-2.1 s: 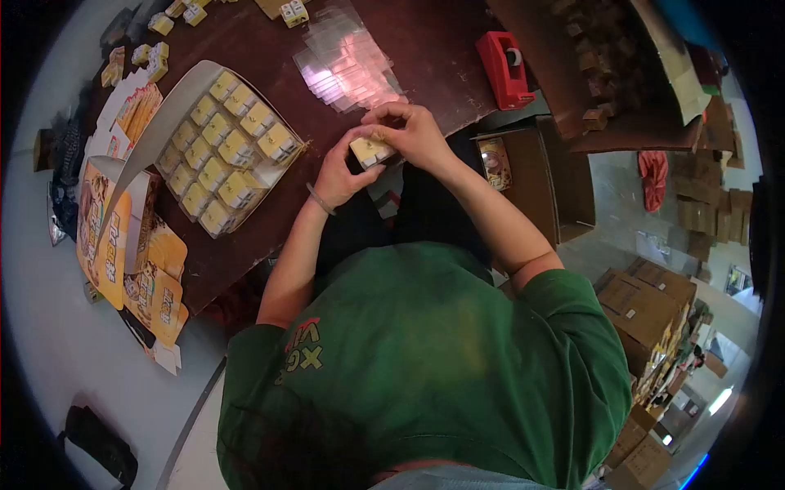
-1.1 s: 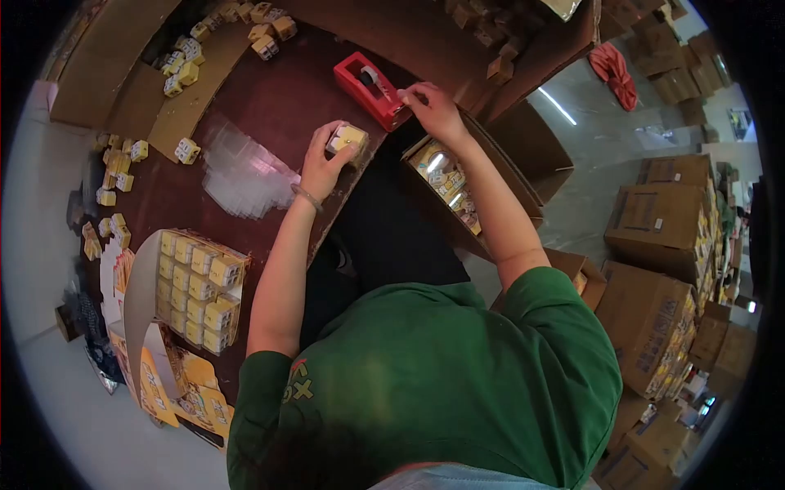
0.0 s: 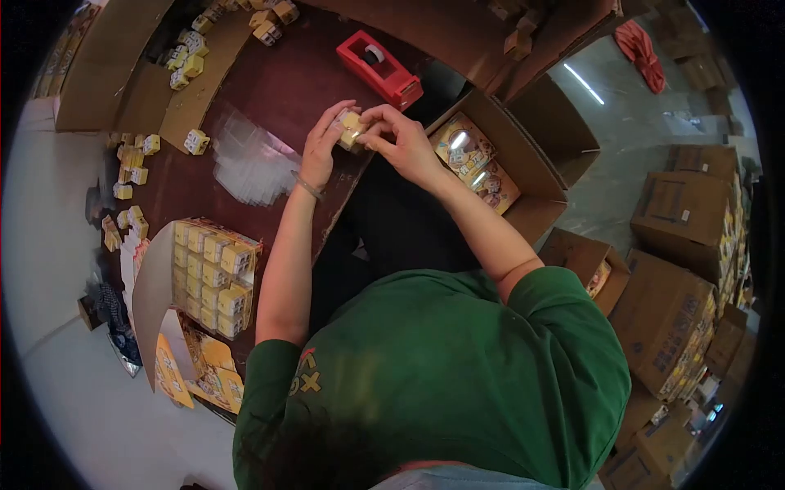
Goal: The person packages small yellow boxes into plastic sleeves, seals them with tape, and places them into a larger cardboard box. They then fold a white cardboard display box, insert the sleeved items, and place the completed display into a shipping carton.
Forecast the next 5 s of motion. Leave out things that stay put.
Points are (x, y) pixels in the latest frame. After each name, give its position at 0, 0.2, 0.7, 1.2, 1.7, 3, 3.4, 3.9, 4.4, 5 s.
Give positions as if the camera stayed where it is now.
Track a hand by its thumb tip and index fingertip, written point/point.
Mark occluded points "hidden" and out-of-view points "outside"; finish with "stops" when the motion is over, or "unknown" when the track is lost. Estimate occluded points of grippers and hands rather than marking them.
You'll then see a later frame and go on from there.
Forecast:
small yellow box in clear sleeve: (351, 130) (345, 128) (338, 126) (376, 110) (362, 118) (208, 296) (281, 259) stops
filled yellow display box: (208, 277) (208, 277) (208, 277) (208, 277) (208, 277) (208, 277) (209, 277) (248, 262) (234, 283) (236, 277)
left hand: (345, 128)/(350, 102) (342, 126)/(347, 107) (347, 126)/(339, 98) (384, 110)/(385, 88) (365, 113)/(369, 93) (235, 312)/(224, 306) (213, 335)/(193, 330) (220, 324)/(218, 301) (208, 347)/(181, 328) (182, 330)/(161, 325)
right hand: (362, 136)/(365, 124) (362, 139)/(375, 119) (346, 149)/(334, 111) (411, 75)/(412, 73) (376, 131)/(373, 128) (222, 283)/(188, 292) (252, 294)/(211, 286) (261, 244)/(250, 214) (235, 285)/(190, 258) (199, 266)/(170, 256)

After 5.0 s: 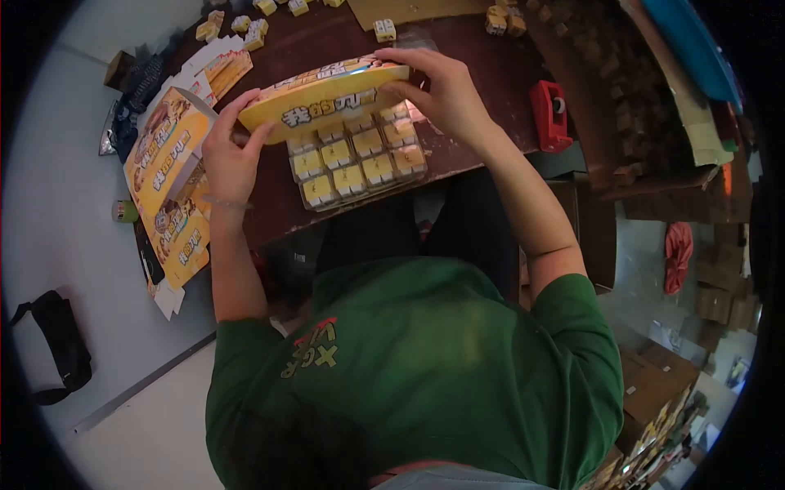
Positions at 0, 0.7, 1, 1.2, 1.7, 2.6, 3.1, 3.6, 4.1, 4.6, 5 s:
filled yellow display box: (350, 137) (354, 142) (352, 146) (351, 145) (400, 118) (400, 118) (400, 118) (405, 116) (419, 147) (405, 136) (412, 133)
left hand: (271, 120)/(260, 93) (334, 212)/(322, 196) (282, 177)/(281, 157) (315, 179)/(297, 154) (373, 136)/(340, 94) (556, 141)/(556, 150) (497, 218)/(521, 183) (436, 167)/(447, 119) (439, 242)/(462, 195) (425, 227)/(456, 196) (426, 225)/(457, 194)
right hand: (390, 86)/(381, 54) (417, 189)/(408, 172) (421, 188)/(430, 155) (414, 194)/(429, 166) (562, 124)/(556, 133) (554, 178)/(549, 179) (501, 206)/(500, 205) (462, 140)/(461, 138) (470, 229)/(469, 231) (437, 206)/(434, 205) (433, 201)/(431, 192)

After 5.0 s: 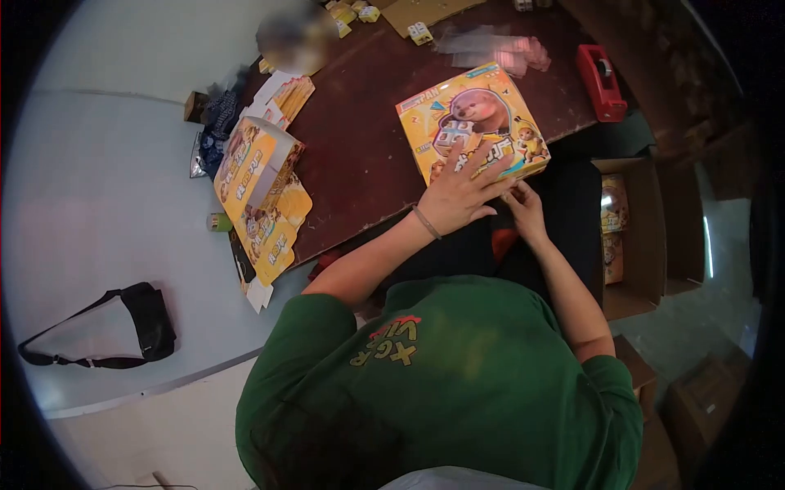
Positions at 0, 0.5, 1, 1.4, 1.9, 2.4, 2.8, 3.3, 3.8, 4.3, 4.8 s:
filled yellow display box: (473, 127) (474, 130) (477, 153) (485, 151) (472, 146) (510, 203) (553, 225) (641, 281) (606, 263) (607, 261) (612, 259)
left hand: (490, 215)/(515, 179) (493, 216)/(516, 178) (495, 233)/(519, 206) (491, 223)/(516, 183) (431, 190)/(411, 158) (438, 230)/(440, 201) (457, 209)/(471, 178) (438, 184)/(434, 163) (443, 180)/(438, 161) (437, 182)/(432, 162) (411, 196)/(396, 172)
right hand: (501, 192)/(498, 184) (504, 184)/(498, 184) (501, 202)/(494, 199) (489, 213)/(480, 220) (503, 165)/(534, 133) (565, 178)/(568, 141) (608, 225)/(597, 196) (648, 294)/(648, 295) (597, 278)/(591, 283) (585, 281)/(588, 288) (594, 270)/(593, 275)

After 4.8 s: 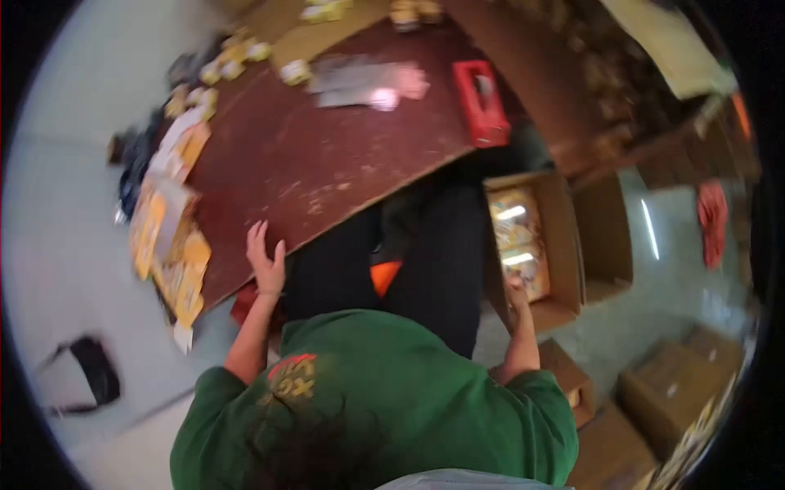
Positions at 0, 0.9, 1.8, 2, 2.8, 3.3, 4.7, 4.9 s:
empty display box, white inside: (159, 223) (240, 223) (322, 200) (319, 198) (291, 198) (321, 159) (274, 188) (236, 169)
empty display box, white inside: hidden (105, 205) (227, 147) (222, 149) (220, 203) (271, 182) (174, 201) (174, 201)
left hand: (280, 244)/(263, 223) (96, 232)/(104, 225) (237, 217)/(254, 214) (243, 217)/(260, 218) (201, 232)/(219, 218) (250, 223)/(259, 215) (210, 177)/(228, 175) (180, 173)/(184, 169)
right hand: (505, 284)/(505, 290) (219, 213)/(219, 192) (325, 150)/(326, 147) (320, 152)/(319, 148) (307, 127)/(306, 132) (356, 88)/(358, 88) (280, 145)/(287, 152) (280, 156)/(286, 148)

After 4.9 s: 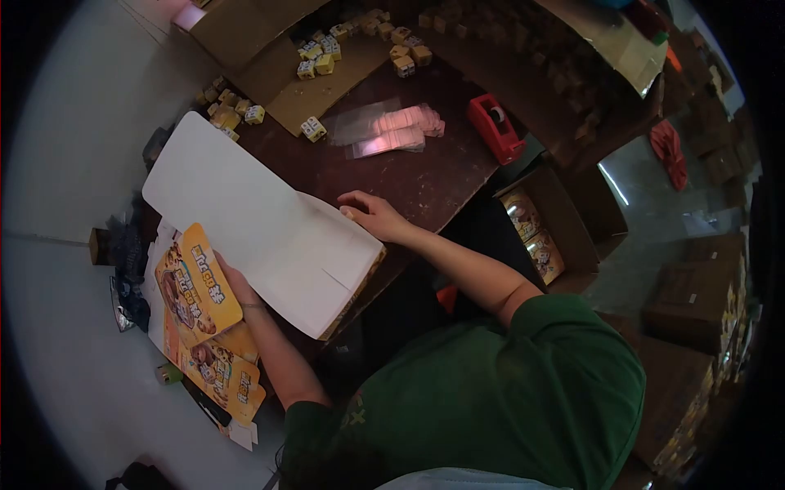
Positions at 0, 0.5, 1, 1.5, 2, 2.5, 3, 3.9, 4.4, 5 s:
empty display box, white inside: (276, 239) (260, 218) (264, 228) stops
clear plastic sleeve: hidden hidden (385, 100) (443, 256) (435, 281) (443, 280) (441, 290) (436, 305) (433, 273) (424, 253)
left hand: (210, 256)/(207, 252) (213, 252)/(212, 244) (325, 294)/(301, 277) (453, 286)/(460, 240) (425, 286)/(443, 253) (446, 295)/(447, 266) (410, 285)/(423, 273) (444, 318)/(443, 290) (439, 282)/(418, 240) (403, 248)/(420, 233)
right hand: (342, 211)/(339, 203) (363, 126)/(369, 106) (407, 104)/(405, 109) (458, 249)/(459, 227) (445, 273)/(442, 272) (451, 285)/(447, 275) (440, 311)/(441, 308) (437, 293)/(429, 286) (445, 280)/(433, 259) (442, 261)/(428, 234)

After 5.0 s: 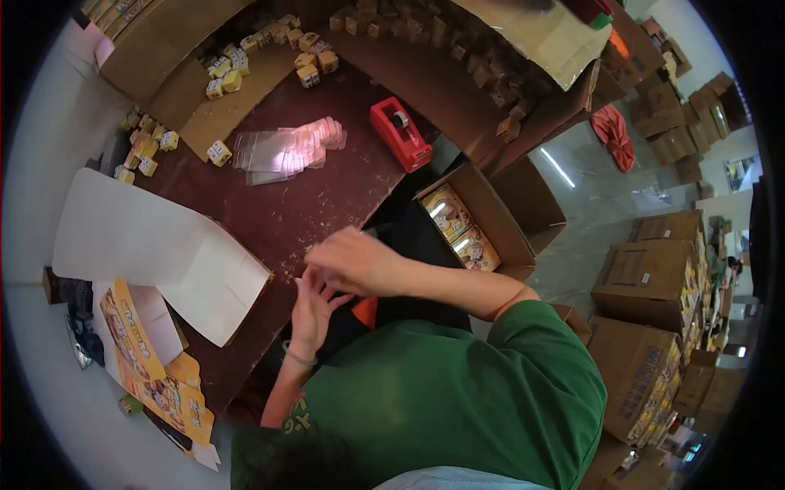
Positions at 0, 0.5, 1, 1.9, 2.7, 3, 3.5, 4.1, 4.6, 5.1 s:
clear plastic sleeve: (319, 279) (342, 271) (319, 236) (356, 319) (320, 272) (314, 269) (318, 262) (320, 269) (322, 282) (317, 290)
small yellow box: hidden hidden (347, 80) (327, 274) (321, 248) (312, 246) (351, 253) (341, 247) (338, 281) (314, 291)
left hand: (298, 275)/(319, 256) (307, 252)/(320, 259) (284, 212)/(304, 212) (331, 288)/(322, 247) (340, 264)/(315, 248) (335, 259)/(308, 243) (284, 246)/(302, 246) (291, 252)/(315, 257) (289, 267)/(309, 269) (310, 293)/(306, 263)
right hand: (335, 288)/(314, 264) (401, 31)/(401, 17) (351, 96)/(344, 58) (354, 296)/(325, 276) (324, 277)/(318, 223) (322, 275)/(310, 227) (366, 272)/(346, 228) (355, 265)/(340, 222) (358, 297)/(334, 262) (349, 312)/(332, 297)

